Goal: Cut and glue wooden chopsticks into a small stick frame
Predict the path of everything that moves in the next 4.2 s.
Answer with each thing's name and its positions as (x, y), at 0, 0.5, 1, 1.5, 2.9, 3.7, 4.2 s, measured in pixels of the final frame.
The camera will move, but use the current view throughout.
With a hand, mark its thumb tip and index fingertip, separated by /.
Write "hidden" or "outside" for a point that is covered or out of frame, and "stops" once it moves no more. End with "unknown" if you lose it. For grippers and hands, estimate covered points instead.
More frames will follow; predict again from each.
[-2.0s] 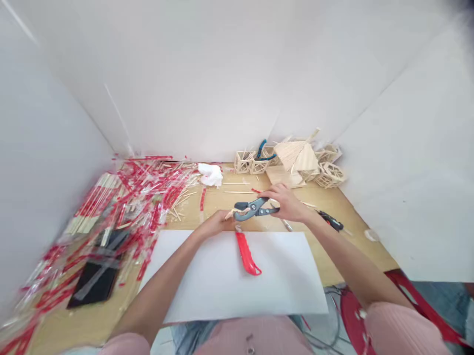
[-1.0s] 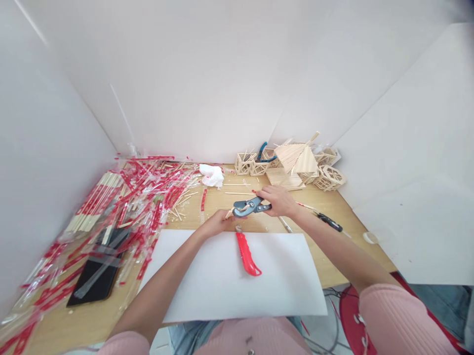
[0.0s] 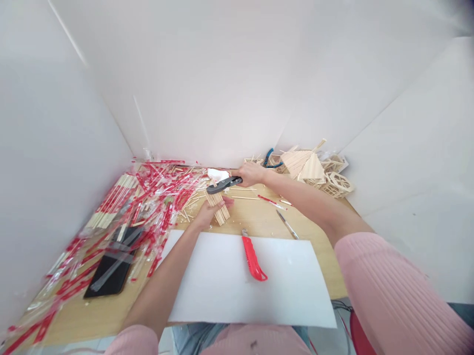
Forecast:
gray pruning shears: (226, 183) (216, 179) (262, 205) (294, 240) (312, 238) stops
bundle of cut chopsticks: (218, 207) (213, 206) (213, 204) (212, 204) (204, 238) (202, 251) (203, 250)
left hand: (225, 203)/(228, 200) (218, 199)/(221, 196) (217, 198)/(220, 194) (214, 197)/(216, 191) (208, 229)/(208, 222) (205, 241)/(204, 232) (206, 241)/(205, 233)
right hand: (237, 183)/(236, 178) (225, 179)/(226, 174) (264, 214)/(268, 205) (292, 247)/(303, 235) (268, 200)/(264, 206) (254, 193)/(252, 196) (247, 190)/(244, 184)

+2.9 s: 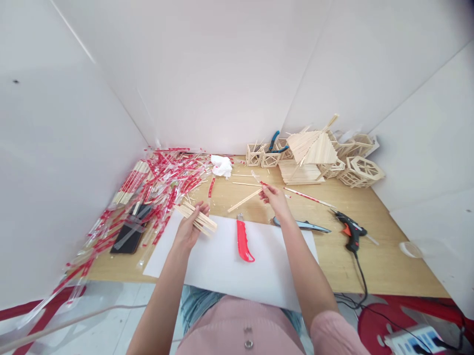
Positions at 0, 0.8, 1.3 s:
bundle of cut chopsticks: (196, 218) (196, 229) (196, 228)
short chopstick pair: (244, 201) (259, 197) hidden
left hand: (200, 210)/(202, 204) (198, 220)/(199, 213) (199, 221)/(200, 214)
right hand: (261, 186)/(259, 192) (254, 179)/(253, 182) (245, 176)/(243, 170)

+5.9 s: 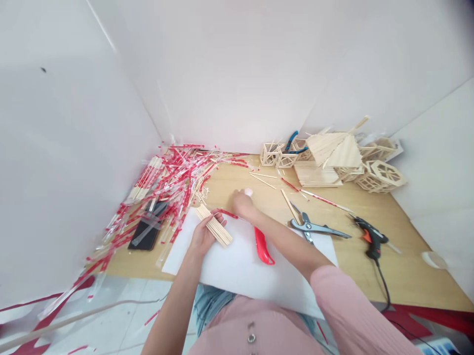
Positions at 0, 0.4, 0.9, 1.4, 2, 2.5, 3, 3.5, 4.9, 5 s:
bundle of cut chopsticks: (214, 226) (212, 226) (219, 218) (225, 190) (220, 185) (223, 185) (220, 189) (228, 191) (237, 185) (237, 185)
crumpled white tissue: (247, 194) (240, 166) (344, 205) stops
short chopstick pair: (290, 205) (290, 205) (290, 205) (270, 200) (241, 193) (242, 176) stops
short chopstick pair: hidden hidden hidden hidden hidden hidden (237, 169) (251, 164) (260, 186) (261, 186)
left hand: (213, 216)/(216, 211) (211, 218)/(214, 213) (219, 210)/(218, 207) (225, 184)/(225, 180) (220, 178)/(221, 175) (222, 177)/(224, 174) (222, 178)/(222, 177) (238, 185)/(239, 187) (242, 192)/(240, 189) (242, 192)/(240, 188)
right hand: (233, 202)/(234, 197) (247, 180)/(242, 171) (301, 198)/(302, 198) (269, 190)/(268, 190) (239, 183)/(239, 183) (237, 190)/(236, 189) (251, 176)/(249, 178) (252, 174)/(249, 174) (261, 189)/(261, 189) (262, 189)/(262, 189)

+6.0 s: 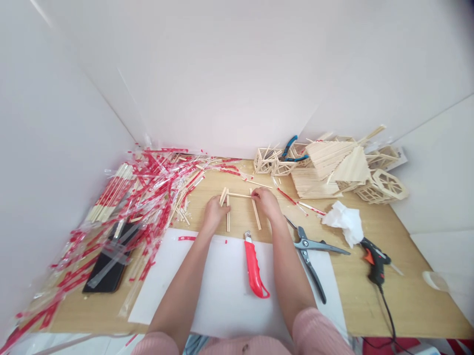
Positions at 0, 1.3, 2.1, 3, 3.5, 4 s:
bundle of cut chopsticks: (223, 198) (217, 197) (216, 197) (215, 197) (211, 196) hidden
thin wooden stick: (240, 195) (234, 195) (235, 196) (232, 195) (232, 195) (259, 181)
left hand: (228, 207)/(226, 201) (222, 204)/(220, 200) (222, 204)/(219, 200) (220, 204)/(218, 199) (219, 199)/(214, 193) unknown
right hand: (254, 196)/(252, 198) (246, 195)/(245, 196) (258, 195)/(255, 195) (245, 195)/(243, 196) (248, 194)/(245, 195) (268, 189)/(265, 188)

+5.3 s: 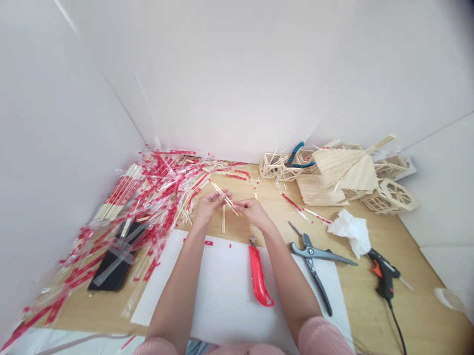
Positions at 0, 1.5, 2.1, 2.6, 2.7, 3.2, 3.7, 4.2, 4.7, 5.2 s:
long chopstick pair: (224, 198) (221, 197) (221, 196) (222, 196) (221, 196) (221, 198) (223, 197) (226, 197) (215, 196) (197, 203)
left hand: (226, 195)/(228, 191) (222, 193)/(220, 190) (221, 193)/(220, 190) (223, 192)/(222, 190) (221, 192)/(222, 190) (220, 192)/(220, 190) (222, 192)/(223, 191) (224, 194)/(226, 192) (214, 191)/(213, 190) (200, 195)/(199, 197)
right hand: (232, 207)/(229, 211) (234, 208)/(232, 210) (233, 208)/(232, 210) (234, 209)/(234, 212) (234, 209)/(234, 212) (232, 209)/(232, 212) (318, 201)/(322, 201) (318, 196)/(315, 192) (317, 197)/(315, 194) (265, 203)/(264, 205)

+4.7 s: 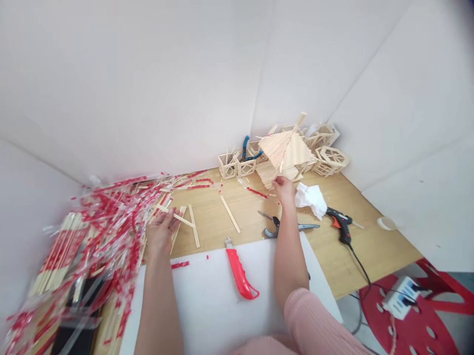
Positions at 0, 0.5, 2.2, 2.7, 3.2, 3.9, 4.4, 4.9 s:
long chopstick pair: (176, 216) (161, 230) hidden hidden hidden hidden hidden hidden
left hand: (174, 211)/(173, 210) (162, 220)/(163, 222) (168, 216)/(168, 209) (167, 219)/(169, 218) (170, 219)/(170, 212) (135, 227)/(138, 221) (143, 225)/(146, 216) (145, 223)/(148, 220)
right hand: (273, 182)/(273, 179) (227, 205)/(228, 207) unknown

